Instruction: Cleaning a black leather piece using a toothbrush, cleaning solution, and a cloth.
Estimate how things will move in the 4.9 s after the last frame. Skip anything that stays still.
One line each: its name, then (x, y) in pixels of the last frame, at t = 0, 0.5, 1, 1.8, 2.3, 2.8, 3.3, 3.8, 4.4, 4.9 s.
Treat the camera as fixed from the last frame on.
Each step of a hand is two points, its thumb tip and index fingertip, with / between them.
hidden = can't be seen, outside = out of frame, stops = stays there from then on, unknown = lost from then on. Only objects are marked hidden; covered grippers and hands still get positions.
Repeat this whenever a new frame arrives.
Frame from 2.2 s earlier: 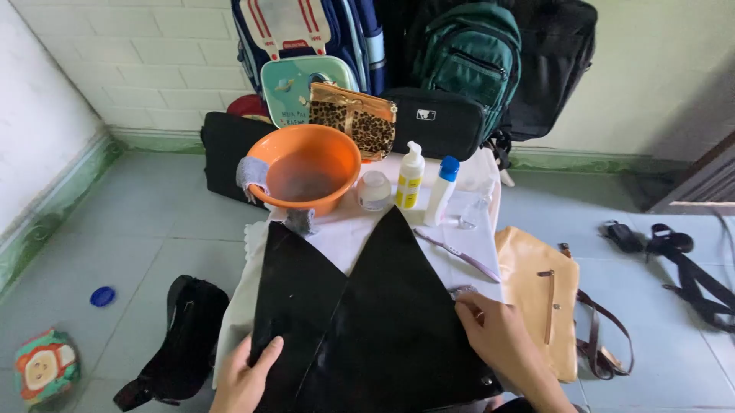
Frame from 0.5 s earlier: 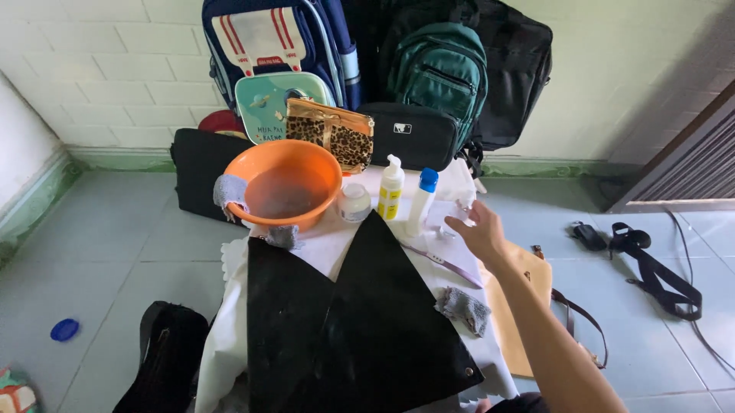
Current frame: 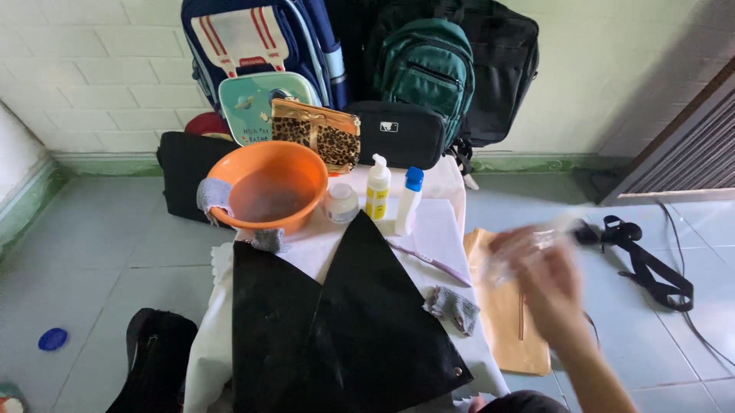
black leather piece: (339, 333) (336, 341) (327, 348) (330, 343) (343, 337) stops
clear spray bottle: (523, 250) (457, 299) (407, 267) (389, 260) (389, 258) (390, 258) (390, 258) (392, 255) (392, 254) (383, 253)
light gray cloth: (269, 240) (269, 240) (269, 240) (269, 240) (297, 249) (309, 254) (292, 220) (247, 219) (239, 225) (239, 225)
right hand: (531, 256)/(528, 234) (462, 293)/(466, 264) (396, 275)/(393, 229) (388, 271)/(374, 237) (385, 270)/(374, 232) (385, 270)/(376, 231) (384, 269)/(376, 230) (385, 268)/(376, 227) (388, 269)/(379, 226) (383, 266)/(371, 229)

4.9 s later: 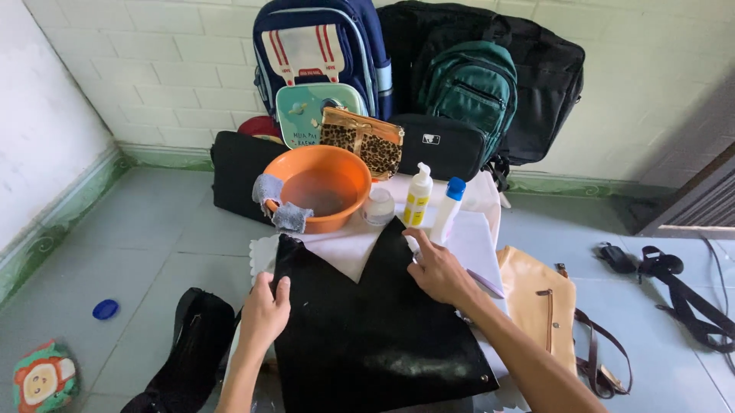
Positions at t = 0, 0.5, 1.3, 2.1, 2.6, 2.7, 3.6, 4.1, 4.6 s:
black leather piece: (373, 333) (370, 331) (370, 332) (367, 333) (367, 333) (366, 333) (357, 342) stops
clear spray bottle: (418, 255) (437, 277) (455, 296) (421, 309) (457, 323) (469, 328) (461, 326) (431, 340) (440, 382)
left hand: (285, 283)/(272, 283) (283, 281)/(275, 280) (280, 279)/(274, 279) (280, 283)/(273, 282) (280, 284)/(273, 283) (280, 282)/(272, 283) (268, 392)/(272, 396) outside/(274, 399) outside/(270, 399)
right hand: (418, 267)/(407, 232) (435, 291)/(419, 248) (452, 308)/(436, 265) (418, 318)/(402, 281) (445, 332)/(436, 284) (454, 336)/(448, 290) (448, 332)/(444, 295) (418, 345)/(410, 306) (427, 392)/(415, 336)

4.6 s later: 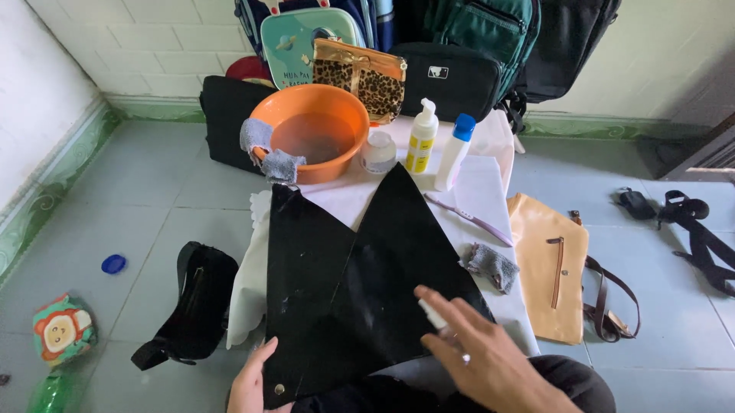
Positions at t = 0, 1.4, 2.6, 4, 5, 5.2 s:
clear spray bottle: (446, 330) (532, 343) (390, 351) (342, 288) (344, 241) (348, 235)
left hand: (298, 404)/(278, 345) (276, 349)/(281, 334) (271, 346)/(286, 337) (269, 348)/(286, 339) (280, 345)/(302, 327) (280, 345)/(300, 331)
right hand: (432, 340)/(420, 285) (512, 343)/(512, 300) (376, 367)/(369, 308) (330, 298)/(316, 259) (334, 249)/(324, 212) (337, 242)/(327, 203)

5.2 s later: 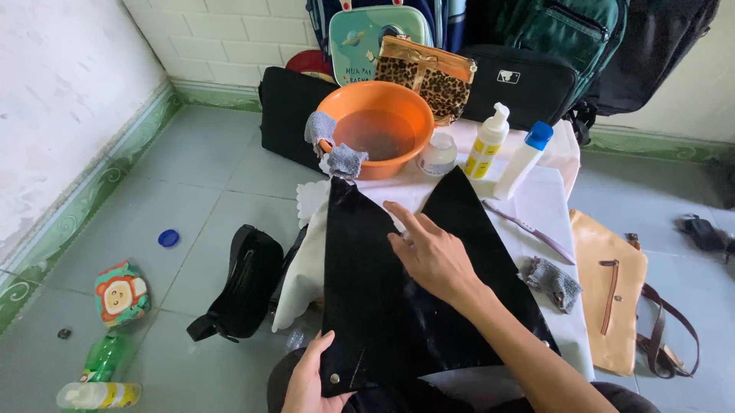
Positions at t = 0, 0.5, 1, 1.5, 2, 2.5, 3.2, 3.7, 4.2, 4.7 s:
black leather piece: (419, 295) (420, 294) (407, 296) (400, 297) (414, 298) (404, 312) stops
clear spray bottle: (405, 235) (388, 220) (601, 213) (550, 179) stops
dark gray cloth: (551, 283) (551, 283) (551, 283) (551, 283) (551, 283) (517, 210) (430, 264) (412, 249) (450, 205) (458, 238)
right hand: (394, 241)/(388, 201) (379, 223)/(375, 194) (584, 196)/(599, 190) (545, 162)/(562, 155) (573, 286)/(571, 262) (510, 214)/(505, 203) (447, 265)/(430, 260) (430, 260)/(413, 250) (468, 221)/(447, 208) (482, 248)/(455, 240)

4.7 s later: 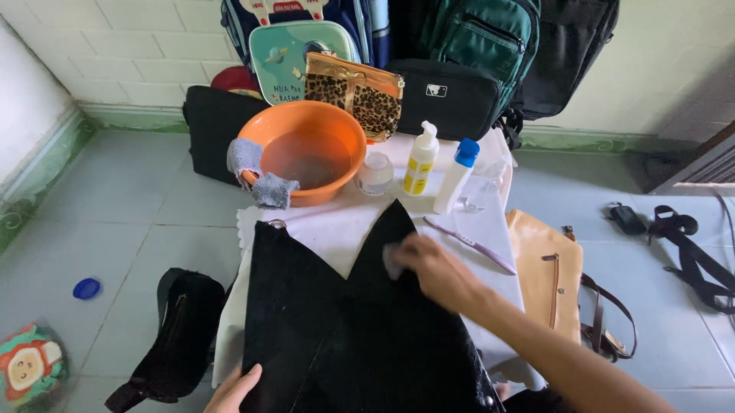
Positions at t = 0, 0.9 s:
dark gray cloth: (395, 259) (412, 266)
left hand: (257, 376)/(257, 358) (264, 399)/(263, 367)
right hand: (420, 266)/(394, 260) (438, 280)/(413, 266)

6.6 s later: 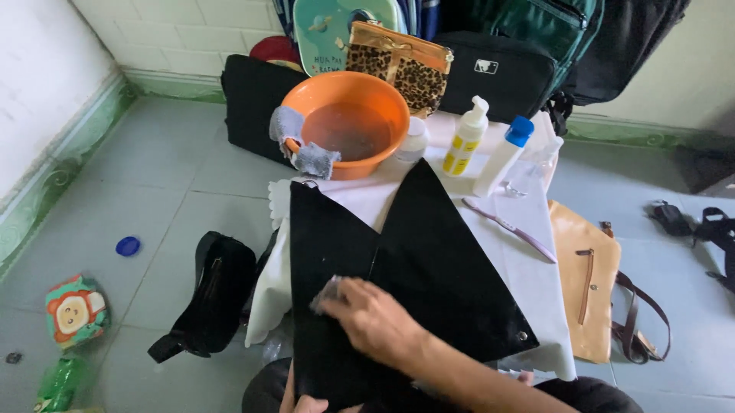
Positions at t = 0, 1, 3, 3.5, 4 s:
dark gray cloth: (328, 295) (304, 306) (333, 235) (304, 190) (305, 261)
left hand: (320, 405)/(310, 345) (298, 383)/(316, 375) (310, 366)/(329, 342) (317, 368)/(328, 349) (310, 369)/(324, 362)
right hand: (339, 313)/(318, 300) (324, 325)/(294, 317) (341, 249)/(329, 239) (318, 199)/(301, 193) (320, 272)/(297, 265)

